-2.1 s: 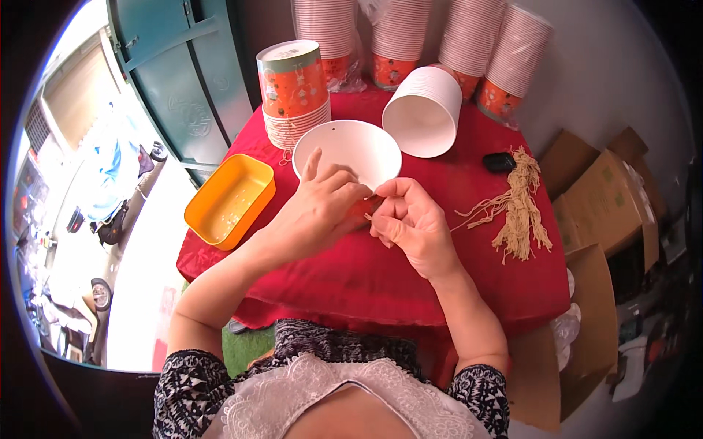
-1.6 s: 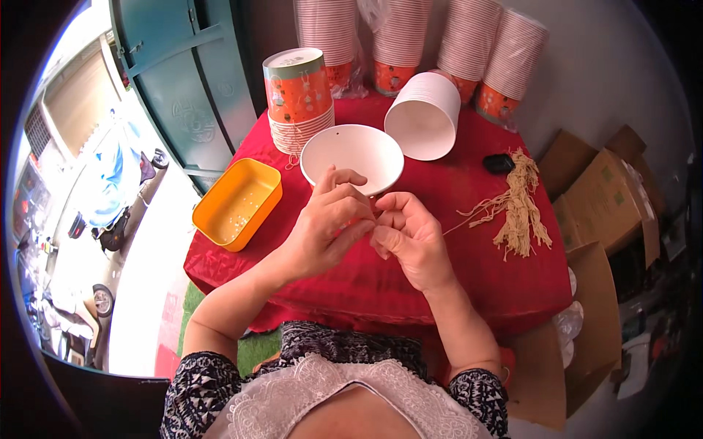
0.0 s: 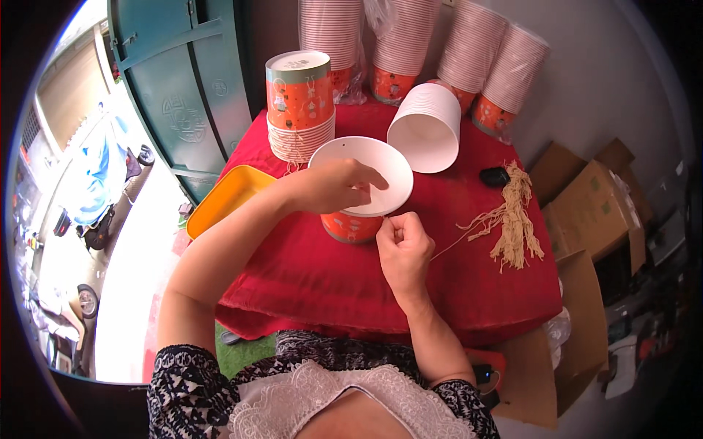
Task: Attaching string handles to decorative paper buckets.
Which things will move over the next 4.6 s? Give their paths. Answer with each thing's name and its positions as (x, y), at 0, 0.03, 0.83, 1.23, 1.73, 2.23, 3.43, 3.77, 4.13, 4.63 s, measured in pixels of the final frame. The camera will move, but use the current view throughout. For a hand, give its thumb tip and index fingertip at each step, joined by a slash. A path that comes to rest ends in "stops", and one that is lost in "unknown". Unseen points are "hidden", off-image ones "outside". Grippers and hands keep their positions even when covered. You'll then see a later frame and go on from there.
orange patterned paper bucket: (358, 191) (358, 191) (358, 191) (358, 191) (361, 191) (349, 165) (345, 175) stops
piece of beige twine: (436, 255) (436, 254) (442, 252) (435, 256) (411, 268) (406, 258) (453, 245) (390, 209) (441, 225) (440, 228)
left hand: (365, 192)/(374, 187) (367, 194)/(377, 191) (377, 203)/(376, 207) (375, 208)/(374, 212) (380, 214)/(372, 213) (369, 205)/(361, 205) (379, 202)/(376, 214) (378, 209)/(375, 218) (380, 209)/(374, 214) (376, 210)/(371, 213)
right hand: (385, 222)/(392, 229) (385, 222)/(392, 229) (397, 210)/(387, 223) (381, 218)/(382, 227) (402, 197)/(389, 230) (380, 192)/(386, 210) (385, 220)/(388, 220) (393, 199)/(392, 207) (389, 203)/(382, 208) (390, 209)/(381, 199)

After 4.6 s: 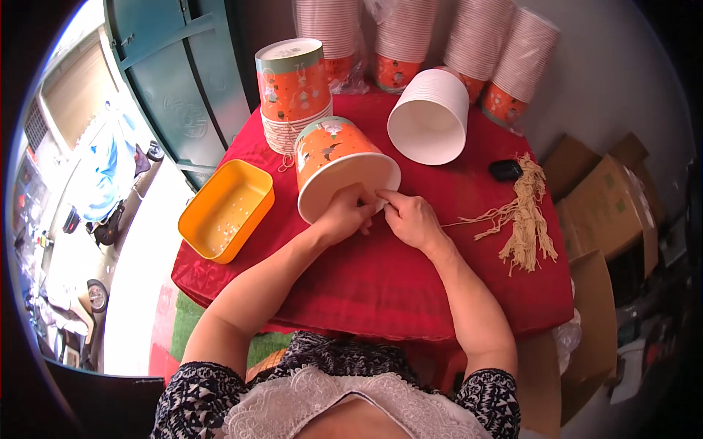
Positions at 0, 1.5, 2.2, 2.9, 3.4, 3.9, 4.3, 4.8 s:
piece of beige twine: (444, 225) (437, 225) (426, 227) (370, 271) stops
right hand: (389, 205)/(380, 193) (385, 204)/(381, 197) (372, 250)/(360, 242) (391, 201)/(381, 195) (390, 204)/(384, 206) (384, 210)/(386, 210) (385, 213)/(387, 213) (384, 219)/(387, 220)

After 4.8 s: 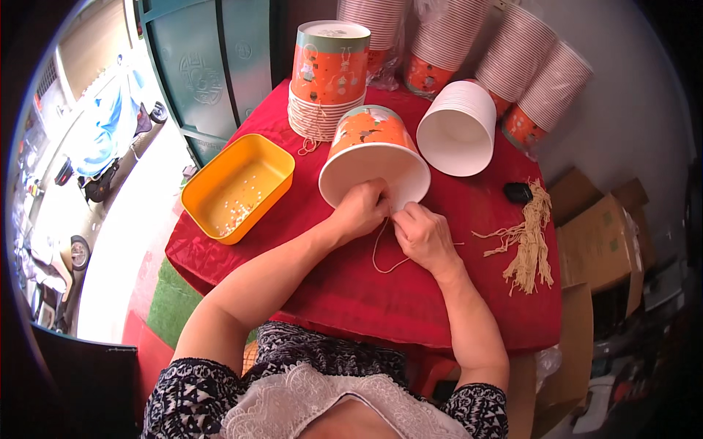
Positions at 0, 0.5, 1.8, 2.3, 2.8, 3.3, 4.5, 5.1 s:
piece of beige twine: (382, 272) (383, 265) (393, 257) (402, 250) (402, 251) (397, 208) (398, 210) (437, 243)
right hand: (401, 221)/(404, 223) (406, 218)/(405, 218) (409, 225)/(413, 223) (402, 222)/(407, 220) (395, 215)/(398, 216) (405, 207)/(406, 203) (393, 210)/(397, 202) (390, 204)/(393, 206)

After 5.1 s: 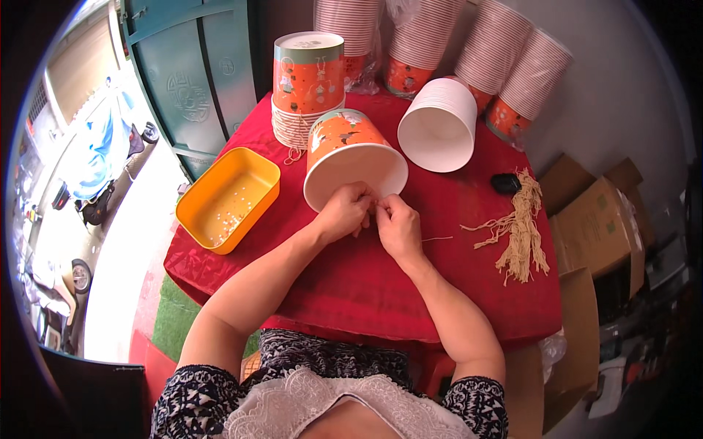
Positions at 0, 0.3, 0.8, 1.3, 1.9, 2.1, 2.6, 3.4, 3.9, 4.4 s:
orange patterned paper bucket: (353, 159) (351, 159) (351, 158) (351, 158) (354, 159) (354, 160) (352, 158) (352, 159) (357, 158) (373, 166)
piece of beige twine: (426, 239) (426, 238) (426, 240) (425, 239) (393, 250) (394, 249) (394, 250) (376, 222) (394, 249) (416, 242)
left hand: (370, 200)/(374, 205) (363, 205)/(365, 203) (363, 211)/(365, 208) (364, 209)/(365, 207) (364, 212)/(362, 211) (364, 212)/(365, 210) (363, 208)/(362, 208) (361, 203)/(358, 207) (365, 204)/(360, 206) (408, 271)/(402, 263)
right hand: (377, 205)/(380, 207) (378, 205)/(379, 207) (377, 207)/(381, 206) (375, 211)/(378, 210) (377, 209)/(374, 209) (376, 210)/(375, 209) (380, 214)/(383, 215) (382, 219)/(382, 221) (385, 202)/(395, 210) (426, 181)/(420, 180)

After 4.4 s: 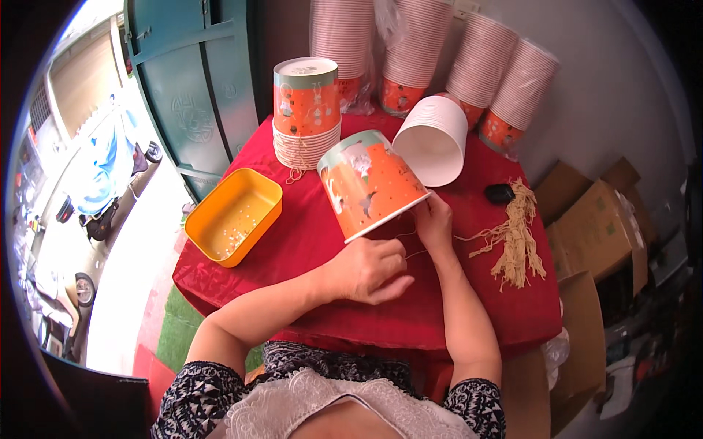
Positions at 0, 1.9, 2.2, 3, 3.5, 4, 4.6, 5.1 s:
orange patterned paper bucket: (369, 183) (334, 158) (340, 170) (344, 169) (343, 166) (352, 166) (337, 213) (337, 218)
piece of beige twine: (413, 254) (404, 173) (414, 185) (406, 208) (394, 188) (423, 191) (378, 257) (390, 226)
left hand: (403, 280)/(397, 272) (351, 198)/(327, 133) (353, 201)/(340, 143) (387, 239)/(384, 246) (369, 201)/(366, 194) (354, 179)/(357, 175) (345, 251)/(352, 241) (359, 219)/(395, 193)
right hand: (419, 195)/(414, 195) (424, 190)/(412, 201) (449, 183)/(438, 194) (418, 192)/(422, 185) (389, 213)/(390, 217) (442, 185)/(439, 186) (424, 266)/(431, 265) (423, 247)/(428, 246)

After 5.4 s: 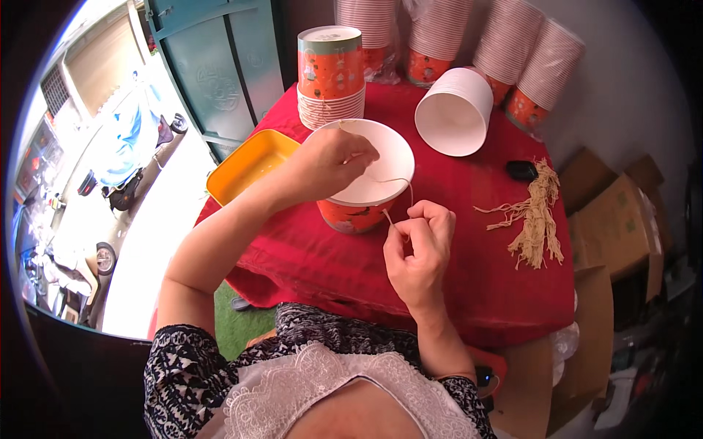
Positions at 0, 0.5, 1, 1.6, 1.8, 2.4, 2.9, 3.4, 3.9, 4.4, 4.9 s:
orange patterned paper bucket: (357, 178) (357, 178) (357, 178) (357, 178) (357, 178) (357, 178) (357, 178) (357, 175) (385, 133) (388, 154) (388, 156)
piece of beige twine: (395, 179) (391, 180) (392, 179) (398, 181) (398, 181) (396, 179) (397, 181) (391, 181) (396, 141) (401, 172) (401, 174)
left hand: (366, 161)/(374, 158) (357, 162)/(361, 162) (361, 167)/(362, 166) (376, 202)/(372, 206) (375, 200)/(367, 204) (369, 187)/(370, 196) (372, 201)/(367, 203) (374, 200)/(366, 199) (377, 185)/(375, 178) (381, 207)/(380, 203) (389, 204)/(384, 203)
right hand: (399, 229)/(402, 230) (392, 230)/(396, 233) (391, 227)/(395, 230) (384, 210)/(388, 209) (382, 210)/(388, 211) (379, 210)/(387, 214) (377, 211)/(384, 214) (394, 206)/(399, 201) (394, 184)/(400, 193) (401, 211)/(397, 210) (406, 208)/(401, 205)

